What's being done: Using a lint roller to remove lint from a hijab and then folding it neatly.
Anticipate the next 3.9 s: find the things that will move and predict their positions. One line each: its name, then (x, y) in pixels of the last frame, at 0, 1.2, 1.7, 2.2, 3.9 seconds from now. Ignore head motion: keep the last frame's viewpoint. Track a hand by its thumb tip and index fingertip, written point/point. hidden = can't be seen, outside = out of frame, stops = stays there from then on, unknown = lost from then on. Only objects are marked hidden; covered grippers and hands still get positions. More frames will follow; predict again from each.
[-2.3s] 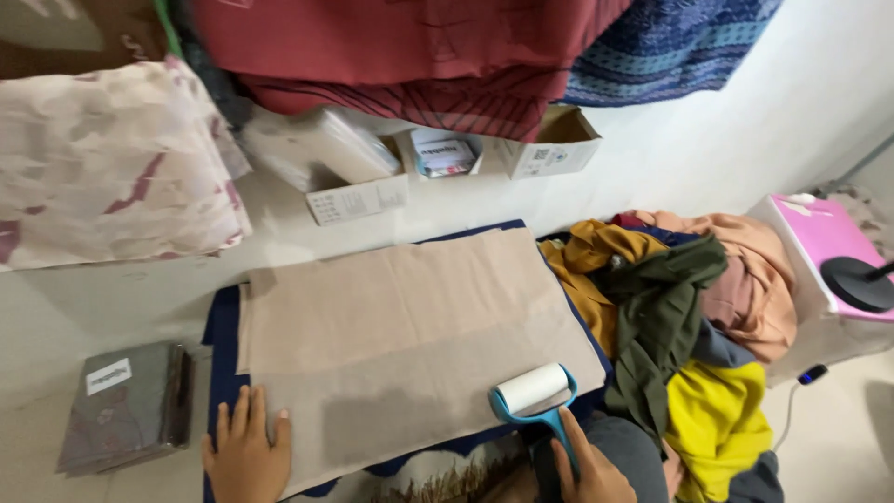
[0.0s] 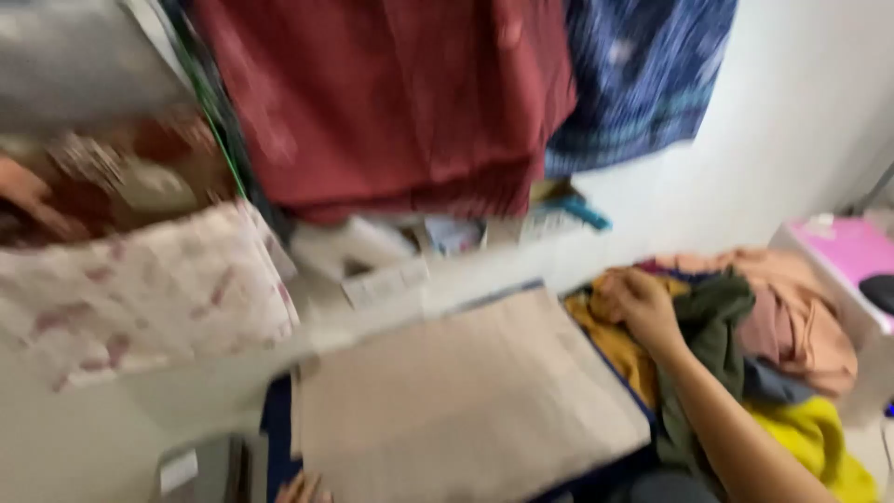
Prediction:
beige hijab: (461, 405) (435, 411) (429, 402) (419, 372) (453, 483)
left hand: (333, 495)/(323, 481) outside (278, 474)/(279, 473) (276, 380)/(271, 382) unknown
right hand: (610, 291)/(605, 284) (610, 423)/(605, 416) (582, 369)/(580, 367) (528, 297)/(525, 296) (680, 433)/(671, 435)

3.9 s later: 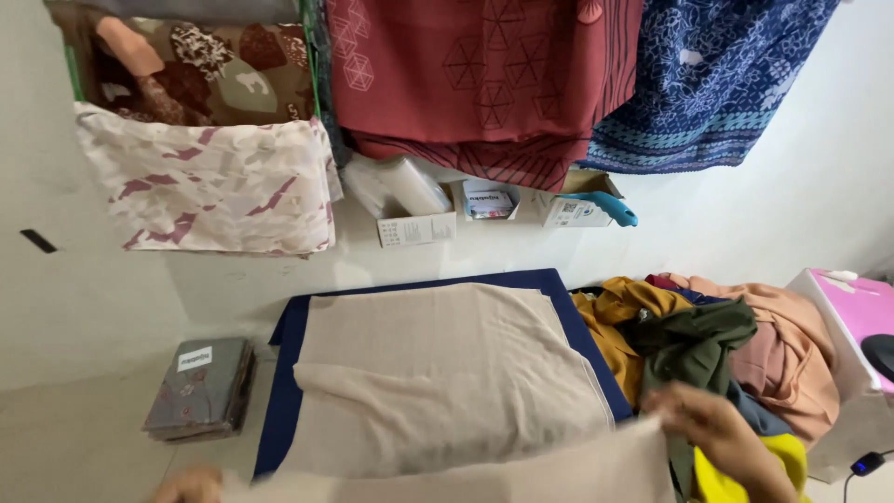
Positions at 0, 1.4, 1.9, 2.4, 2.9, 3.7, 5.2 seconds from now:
beige hijab: (447, 412) (418, 361) (417, 362) (418, 360) (418, 362) (414, 362) (424, 373)
right hand: (662, 415)/(653, 417) (528, 292)/(529, 292) (531, 291)/(537, 291) (531, 288)/(537, 282) (531, 287)/(531, 285) (532, 295)/(528, 293) (531, 296)/(534, 303)

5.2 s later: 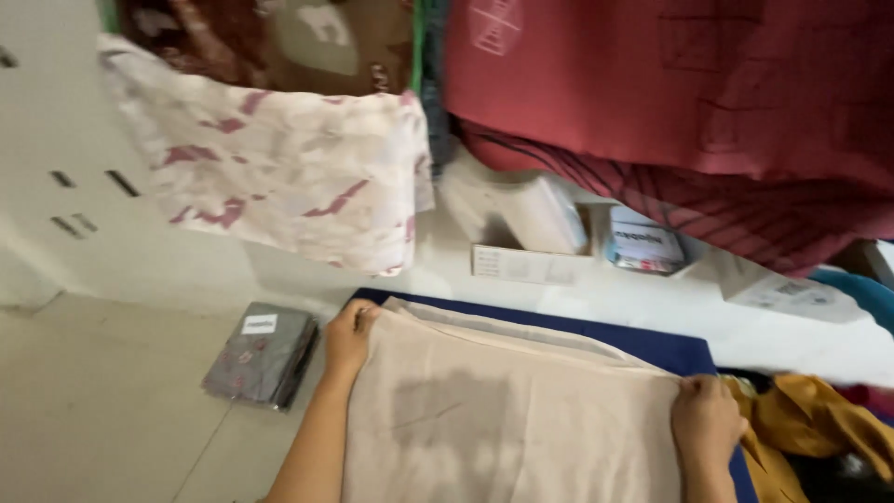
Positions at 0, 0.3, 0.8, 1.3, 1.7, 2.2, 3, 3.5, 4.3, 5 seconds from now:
blue lint roller: (852, 286) (852, 286) (852, 286) (852, 286) (852, 286) (852, 286) (852, 286) (852, 286) (852, 286) (871, 299)
beige hijab: (510, 419) (512, 412) (511, 433) outside hidden hidden (509, 442) (513, 465) outside outside
left hand: (378, 314)/(375, 312) (396, 321)/(396, 318) (360, 314)/(359, 302) (257, 434)/(247, 406) unknown
right hand: (687, 384)/(688, 391) (691, 384)/(691, 392) (725, 394)/(725, 394) outside unknown

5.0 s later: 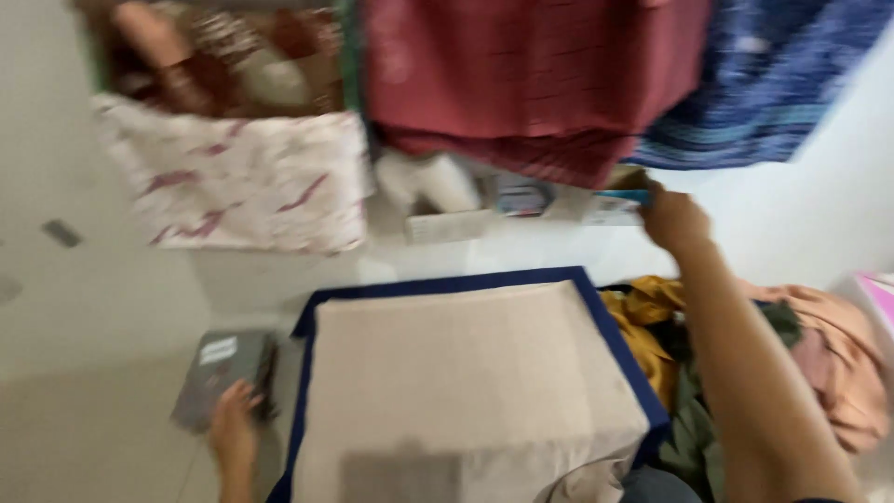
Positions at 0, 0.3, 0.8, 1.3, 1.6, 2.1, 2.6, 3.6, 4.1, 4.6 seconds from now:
blue lint roller: (636, 197) (642, 191) (371, 403) (371, 401) (450, 438) (354, 314) (493, 438) (514, 460) (464, 309) (555, 463)
left hand: (234, 399)/(245, 385) (256, 396)/(269, 387) (260, 391)/(268, 382) (273, 391)/(276, 381) (333, 395)/(324, 368) (323, 400)/(319, 375) (327, 402)/(323, 376) (326, 406)/(321, 380) (323, 412)/(321, 384) (321, 417)/(319, 385)
right hand: (638, 207)/(658, 191) (640, 253)/(656, 233) (389, 424)/(381, 397) (389, 427)/(380, 398) (468, 464)/(460, 434) (364, 335)/(363, 311) (510, 472)/(505, 446) (530, 502)/(530, 470) (470, 332)/(472, 313) outside/(577, 471)

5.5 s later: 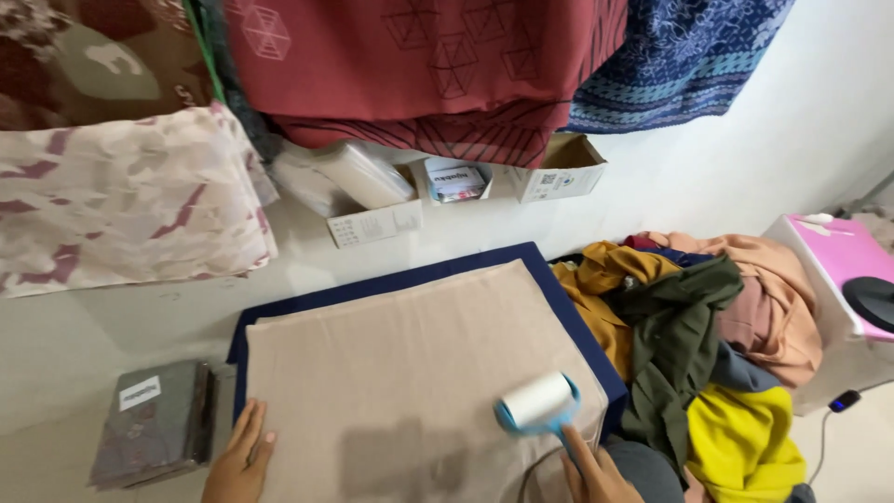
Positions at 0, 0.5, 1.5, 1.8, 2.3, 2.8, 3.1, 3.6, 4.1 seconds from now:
blue lint roller: (546, 416) (510, 289) (603, 293) (590, 144) (583, 155) stops
beige hijab: (419, 398) (419, 398) (419, 398) (419, 398) (419, 398) (401, 360) (406, 368) (408, 431) outside
left hand: (271, 441)/(263, 408) (269, 442)/(260, 411) (272, 434)/(264, 406) (283, 424)/(268, 398) (247, 391)/(240, 376) (253, 329)/(243, 337) (245, 326)/(239, 333) (204, 401)/(199, 400) outside
right hand: (566, 455)/(567, 422) (521, 313)/(525, 292) (633, 336)/(637, 301) (607, 171)/(610, 150) (612, 205)/(595, 205) (502, 264)/(510, 257) (503, 263)/(510, 262) (556, 288)/(556, 276) (606, 430)/(596, 421)

